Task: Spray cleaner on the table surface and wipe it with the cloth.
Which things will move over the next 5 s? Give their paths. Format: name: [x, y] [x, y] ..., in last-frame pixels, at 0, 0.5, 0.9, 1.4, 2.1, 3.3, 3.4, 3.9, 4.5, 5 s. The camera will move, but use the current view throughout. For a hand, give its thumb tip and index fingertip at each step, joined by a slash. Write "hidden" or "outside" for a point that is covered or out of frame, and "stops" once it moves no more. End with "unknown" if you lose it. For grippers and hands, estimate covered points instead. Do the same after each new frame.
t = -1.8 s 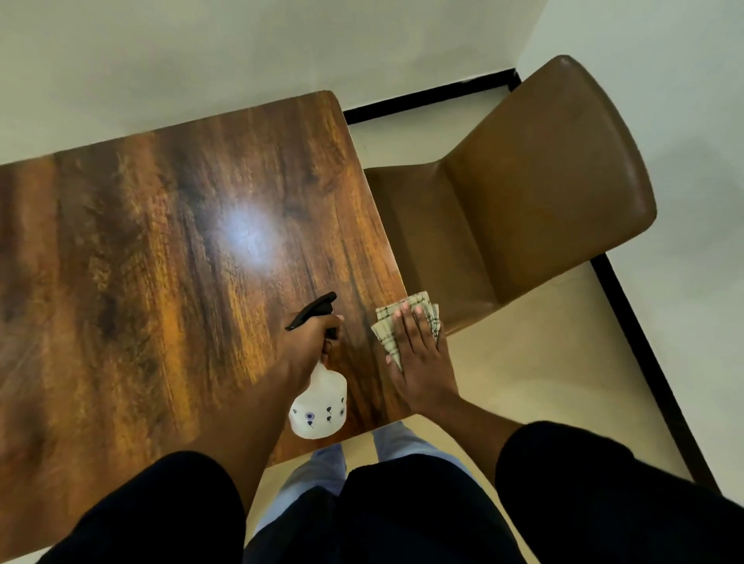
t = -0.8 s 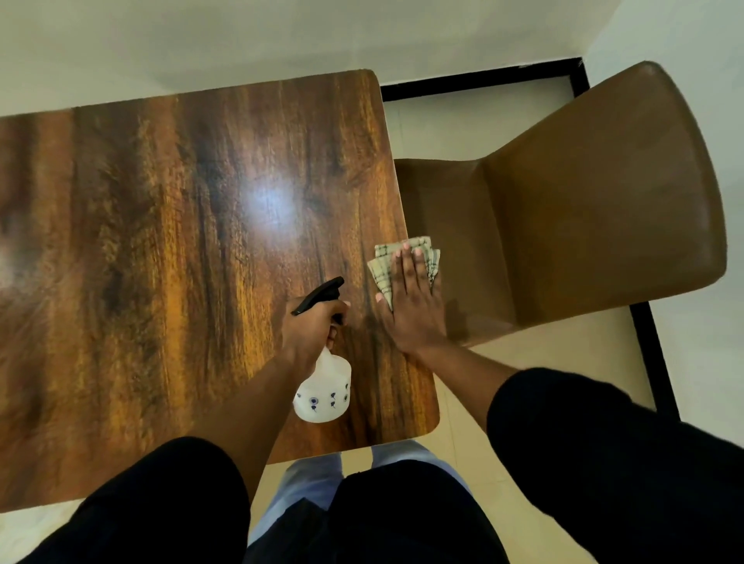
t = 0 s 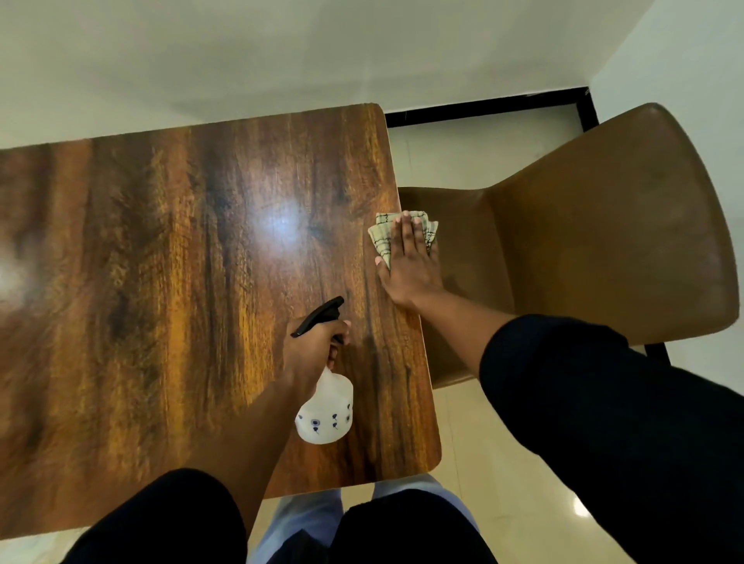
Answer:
white spray bottle with black trigger: [324, 386] [322, 371] [299, 323] [289, 298] [283, 267] [243, 357] [242, 383] [171, 493] outside outside
folded beige checked cloth: [402, 237] [411, 314] [391, 218] [377, 204] [357, 157] [260, 262] [260, 281] [203, 382] [10, 563] outside
left hand: [344, 327]/[346, 332] [341, 314]/[342, 307] [320, 265]/[319, 241] [305, 237]/[311, 224] [297, 213]/[300, 219] [240, 299]/[245, 305] [238, 324]/[241, 328] [142, 432]/[148, 439] outside outside
right hand: [381, 257]/[402, 220] [390, 340]/[411, 301] [369, 236]/[393, 202] [356, 230]/[375, 194] [339, 182]/[354, 146] [254, 292]/[246, 259] [254, 300]/[249, 277] [194, 371]/[193, 362] outside/[31, 539] outside

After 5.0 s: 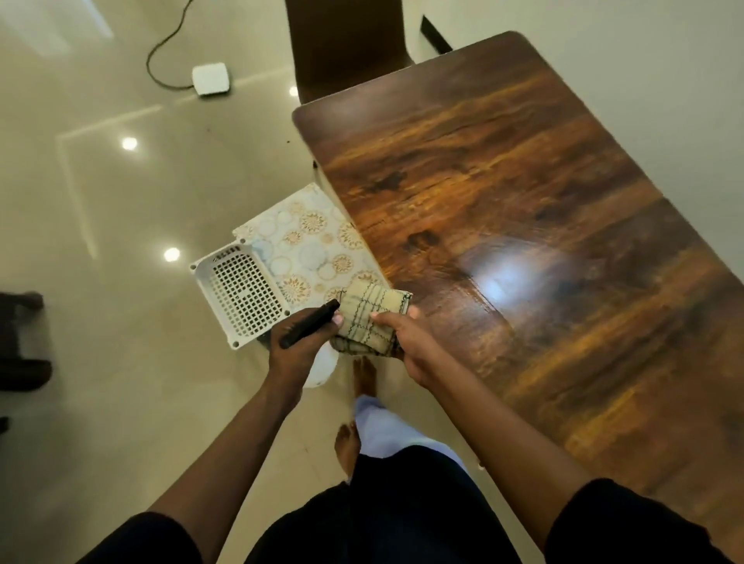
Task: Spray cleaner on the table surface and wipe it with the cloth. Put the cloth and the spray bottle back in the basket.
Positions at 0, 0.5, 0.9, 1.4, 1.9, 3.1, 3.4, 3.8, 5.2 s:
white spray bottle with black trigger: [316, 351] [271, 311] [251, 295] [251, 300] [258, 302] stops
folded beige checked cloth: [370, 316] [314, 272] [295, 264] [289, 265] [289, 269] [213, 247] [222, 256] [228, 267] [235, 273]
left hand: [335, 325]/[334, 302] [269, 303]/[271, 282] [251, 287]/[252, 272] [255, 297]/[256, 279] [266, 303]/[270, 284] [191, 253]/[228, 264] [211, 261]/[215, 260] [222, 276]/[223, 276] [226, 285]/[223, 271]
right hand: [371, 321]/[374, 307] [316, 267]/[313, 261] [298, 261]/[292, 254] [291, 261]/[289, 256] [291, 266]/[289, 262] [227, 249]/[219, 244] [233, 251]/[221, 230] [250, 259]/[238, 244] [260, 272]/[246, 264]

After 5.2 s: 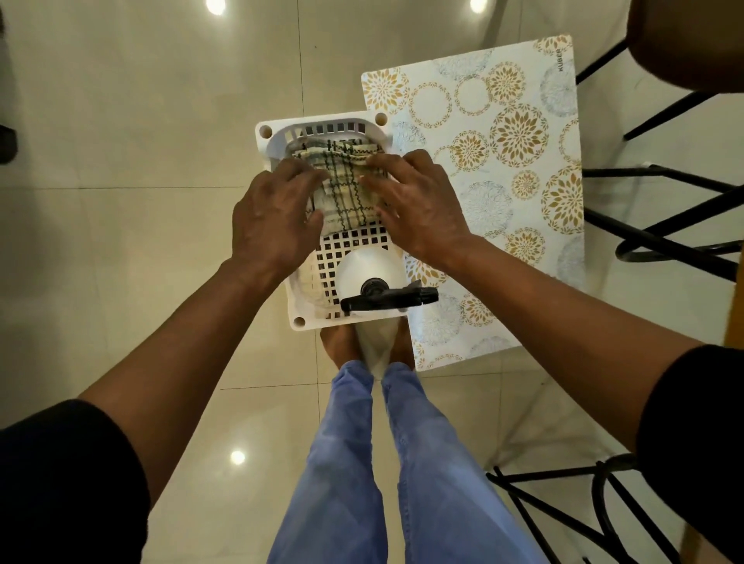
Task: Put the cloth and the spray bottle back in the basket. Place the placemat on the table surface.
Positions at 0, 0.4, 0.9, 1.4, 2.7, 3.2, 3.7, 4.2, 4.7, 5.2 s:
white placemat with gold floral circles: [485, 203] [485, 203] [485, 203] [490, 216] [532, 250] [681, 218] hidden hidden hidden outside
left hand: [321, 208]/[324, 172] [398, 216]/[379, 187] [466, 408]/[463, 421] [426, 321]/[416, 324] [480, 321]/[480, 311] [712, 334]/[692, 304] unknown
right hand: [387, 204]/[370, 175] [459, 247]/[459, 211] [483, 369]/[491, 356] [471, 346]/[466, 341] [492, 369]/[487, 355] [589, 395]/[543, 412] unknown

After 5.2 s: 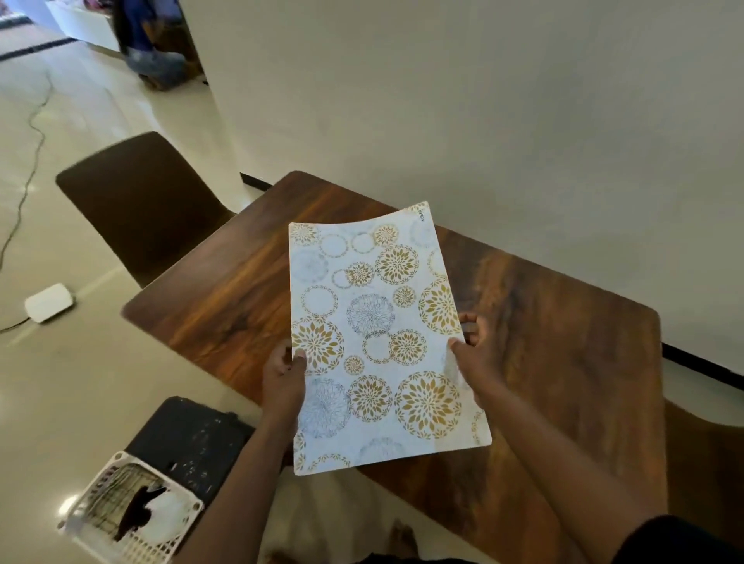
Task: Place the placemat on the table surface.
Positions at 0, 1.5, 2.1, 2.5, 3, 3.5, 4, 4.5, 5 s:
white placemat with gold floral circles: [374, 320] [526, 348] [588, 426] [557, 416] stops
white placemat with gold floral circles: hidden [422, 314] [429, 326] [471, 348] [488, 360] [484, 366] [479, 367] [475, 370] [475, 373]
left hand: [301, 352]/[306, 347] [371, 306]/[379, 294] [361, 317]/[376, 305] [402, 340]/[415, 326] [418, 351]/[429, 335] [413, 355]/[429, 342] [410, 358]/[419, 343] [405, 365]/[417, 349] [406, 365]/[414, 350]
right hand: [453, 335]/[457, 319] [606, 418]/[616, 406] [699, 508]/[700, 494] [657, 486]/[661, 473] [659, 486]/[662, 478] [653, 486]/[655, 478] [657, 486]/[658, 487] stops

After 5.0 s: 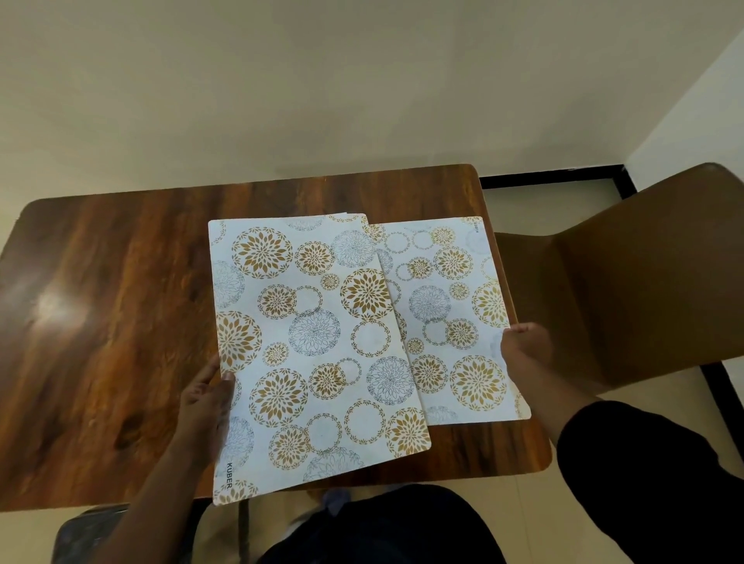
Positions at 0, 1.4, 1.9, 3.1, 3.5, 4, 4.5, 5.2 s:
white placemat with gold floral circles: [430, 306] [425, 289] [425, 289] [425, 289] hidden hidden hidden hidden
white placemat with gold floral circles: [314, 336] [319, 332] [263, 331] [30, 328] [11, 334] [3, 337] [11, 336] [10, 334]
left hand: [231, 378]/[236, 356] [239, 378]/[243, 355] [183, 380]/[186, 355] outside [30, 419]/outside [47, 416]/outside [64, 418]/[4, 423] [59, 419]/[5, 422]
right hand: [511, 333]/[510, 332] [435, 304]/[430, 315] [340, 319]/[332, 309] [143, 321]/[124, 311] [116, 327]/[101, 321] [94, 335]/[95, 328] [98, 333]/[86, 302] [95, 333]/[84, 301]

